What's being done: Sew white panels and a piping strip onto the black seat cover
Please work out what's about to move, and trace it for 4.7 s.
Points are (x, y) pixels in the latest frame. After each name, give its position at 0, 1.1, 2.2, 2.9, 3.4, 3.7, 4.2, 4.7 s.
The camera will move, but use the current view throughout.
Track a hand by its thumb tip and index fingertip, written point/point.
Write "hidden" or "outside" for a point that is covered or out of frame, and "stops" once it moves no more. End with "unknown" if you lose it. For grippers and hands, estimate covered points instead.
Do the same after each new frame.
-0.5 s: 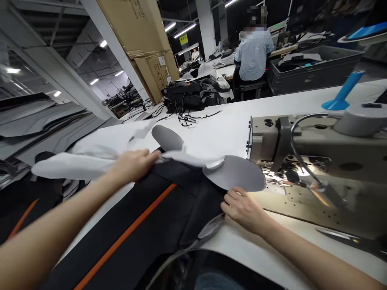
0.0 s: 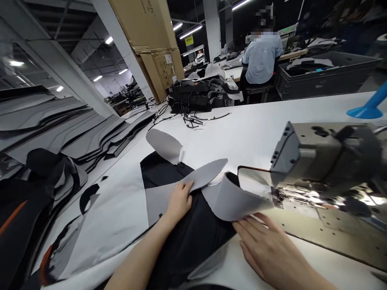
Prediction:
black seat cover with orange stripe: (187, 242) (182, 254) (194, 267) (200, 261) (204, 262) (204, 269) (210, 270) (196, 278)
white and grey panel with piping: (121, 213) (146, 218) (194, 202) (196, 197) (196, 195) (197, 198) (199, 199) (206, 202)
left hand: (187, 194)/(192, 180) (227, 231)/(238, 202) (304, 252)/(291, 213) (290, 222)/(288, 202) (292, 215)/(288, 197) (293, 221)/(289, 207) (291, 219)/(289, 208) (288, 234)/(286, 230)
right hand: (243, 236)/(236, 231) (254, 258)/(240, 244) (306, 257)/(291, 255) (304, 250)/(289, 251) (306, 255)/(286, 250) (300, 277)/(282, 261) (306, 265)/(283, 250) outside/(291, 277)

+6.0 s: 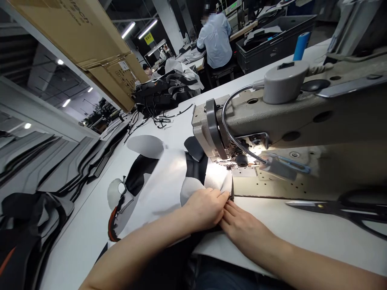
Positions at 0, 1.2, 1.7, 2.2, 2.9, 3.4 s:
black seat cover with orange stripe: (166, 262) (173, 249) (164, 257) (174, 260) (166, 246) (186, 259)
white and grey panel with piping: (160, 193) (160, 193) (166, 205) (165, 205) (150, 179) (161, 204)
left hand: (221, 206)/(226, 198) (219, 188)/(222, 186) (193, 163)/(187, 169) (188, 174)/(181, 174) (191, 175)/(198, 163) (217, 213)/(226, 186)
right hand: (223, 223)/(214, 213) (233, 209)/(221, 196) (230, 201)/(220, 191) (232, 199)/(222, 188) (217, 209)/(201, 194) (225, 223)/(217, 211)

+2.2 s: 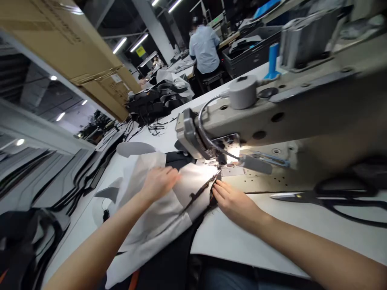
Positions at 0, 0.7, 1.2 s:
black seat cover with orange stripe: (166, 262) (160, 249) (178, 259)
white and grey panel with piping: (157, 209) (143, 186) (154, 209)
left hand: (178, 178)/(173, 178) (181, 179)/(188, 167) (207, 213)/(215, 187)
right hand: (221, 199)/(211, 189) (207, 210)/(193, 197) (215, 222)/(207, 211)

